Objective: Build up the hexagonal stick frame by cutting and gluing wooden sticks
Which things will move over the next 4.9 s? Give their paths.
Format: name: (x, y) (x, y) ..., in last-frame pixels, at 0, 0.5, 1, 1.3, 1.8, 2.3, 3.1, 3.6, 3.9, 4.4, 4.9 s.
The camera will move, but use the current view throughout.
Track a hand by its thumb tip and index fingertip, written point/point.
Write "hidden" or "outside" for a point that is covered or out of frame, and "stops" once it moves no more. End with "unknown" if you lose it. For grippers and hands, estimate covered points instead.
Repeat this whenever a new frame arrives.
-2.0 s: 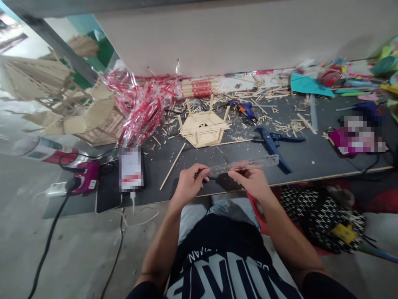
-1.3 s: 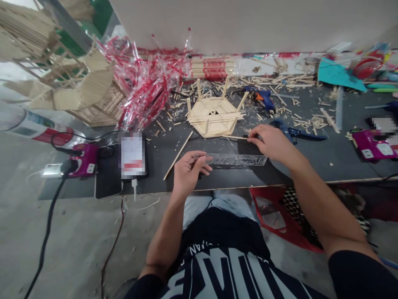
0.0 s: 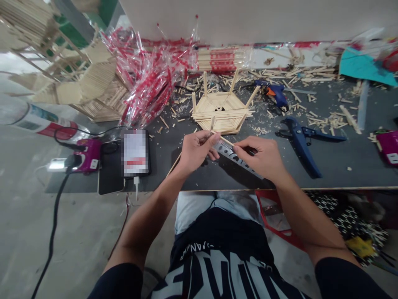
clear plastic ruler: (235, 158) (235, 158) (233, 157) (233, 157) (229, 149) (226, 149) stops
right hand: (236, 147)/(231, 152) (236, 148)/(232, 153) (233, 147)/(229, 151) (233, 147)/(228, 150) (234, 147)/(227, 146) stops

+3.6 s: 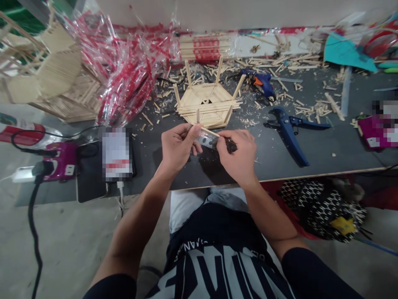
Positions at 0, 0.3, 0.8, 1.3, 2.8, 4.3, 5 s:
left hand: (204, 125)/(201, 135) (205, 125)/(200, 135) (204, 126)/(201, 133) (205, 126)/(201, 136) (204, 127)/(202, 138) (204, 127)/(201, 136) (196, 139)/(197, 126)

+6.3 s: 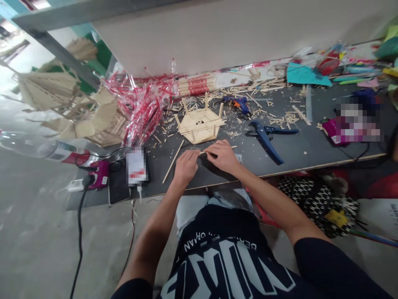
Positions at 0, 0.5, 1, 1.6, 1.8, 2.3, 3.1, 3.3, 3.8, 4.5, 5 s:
long wooden stick: (208, 152) (209, 151) (208, 151) (213, 150) (218, 147) (218, 138) (219, 134) (219, 134) (223, 136) (221, 137) (219, 139)
blue cutting pliers: (265, 135) (265, 135) (265, 135) (265, 135) (266, 134) (269, 138) (222, 154) (218, 154) (218, 156) (217, 157) (216, 160)
left hand: (192, 157)/(201, 153) (191, 156)/(201, 153) (191, 157)/(201, 153) (191, 157)/(202, 153) (193, 156)/(202, 153) (195, 154)/(203, 150) (198, 153)/(204, 149) (199, 154)/(205, 151) (199, 157)/(207, 154) (198, 157)/(206, 159) (198, 156)/(203, 162)
right hand: (206, 152)/(203, 154) (205, 151)/(202, 153) (205, 152)/(201, 154) (216, 149)/(211, 148) (255, 139)/(264, 125) (272, 145)/(276, 136) (227, 161)/(224, 161) (225, 162)/(220, 162) (223, 166)/(219, 162) (222, 166)/(219, 163) (219, 171)/(217, 164)

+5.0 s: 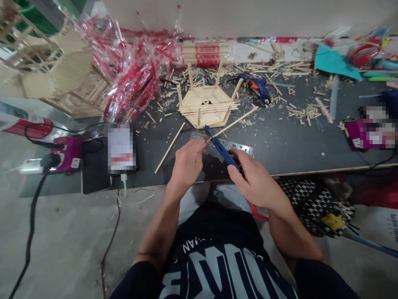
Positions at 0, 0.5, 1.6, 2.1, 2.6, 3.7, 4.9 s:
long wooden stick: (230, 125) (232, 127) (234, 130) (236, 130) (232, 131) (260, 94) (248, 73)
blue cutting pliers: (223, 151) (225, 151) (226, 155) (227, 154) (225, 154) (237, 147) (279, 124)
left hand: (202, 145)/(208, 152) (203, 146)/(210, 151) (203, 146)/(213, 148) (204, 147)/(215, 147) (202, 146)/(213, 145) (209, 148)/(218, 151) (198, 92)/(198, 98)
right hand: (228, 165)/(224, 156) (231, 163)/(225, 161) (227, 170)/(226, 161) (229, 169)/(226, 161) (224, 165)/(227, 169) (231, 156)/(243, 166) (246, 89)/(251, 89)

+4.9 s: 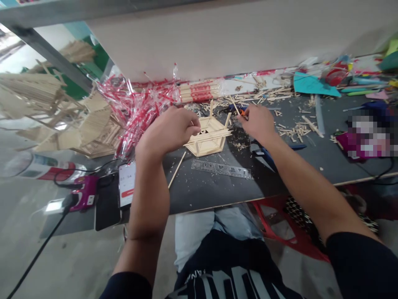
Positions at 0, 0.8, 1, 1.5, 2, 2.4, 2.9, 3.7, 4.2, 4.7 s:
long wooden stick: (236, 108) (215, 133) (215, 136) (219, 135) hidden hidden hidden hidden hidden hidden
short cut wooden stick piece: hidden hidden hidden hidden (217, 138) (216, 139) (217, 138) (211, 117) (209, 114) (204, 122)
blue hot glue gun: (243, 112) (243, 112) (243, 112) (243, 112) (243, 112) (243, 112) (243, 112) (246, 111) (251, 104) (256, 95)
left hand: (196, 131)/(196, 136) (205, 134)/(204, 138) (207, 135)/(206, 137) (210, 140)/(209, 142) (211, 139)/(210, 141) (213, 140)/(210, 145) (211, 142)/(210, 145) (210, 123)/(211, 124) (208, 117)/(206, 117) (207, 122)/(205, 120)
right hand: (239, 117)/(243, 116) (222, 136)/(220, 138) (221, 139)/(220, 139) (241, 117)/(239, 120) (216, 140)/(218, 140) (214, 147)/(219, 142) (214, 145)/(220, 141) (245, 120)/(252, 112) (253, 116)/(254, 106) (249, 107)/(253, 100)

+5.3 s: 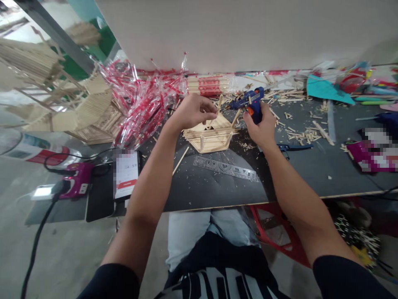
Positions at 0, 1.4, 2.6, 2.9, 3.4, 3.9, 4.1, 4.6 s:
short cut wooden stick piece: (216, 114) (215, 116) (211, 97) (210, 93) (210, 93) (212, 95) (212, 95) (213, 89)

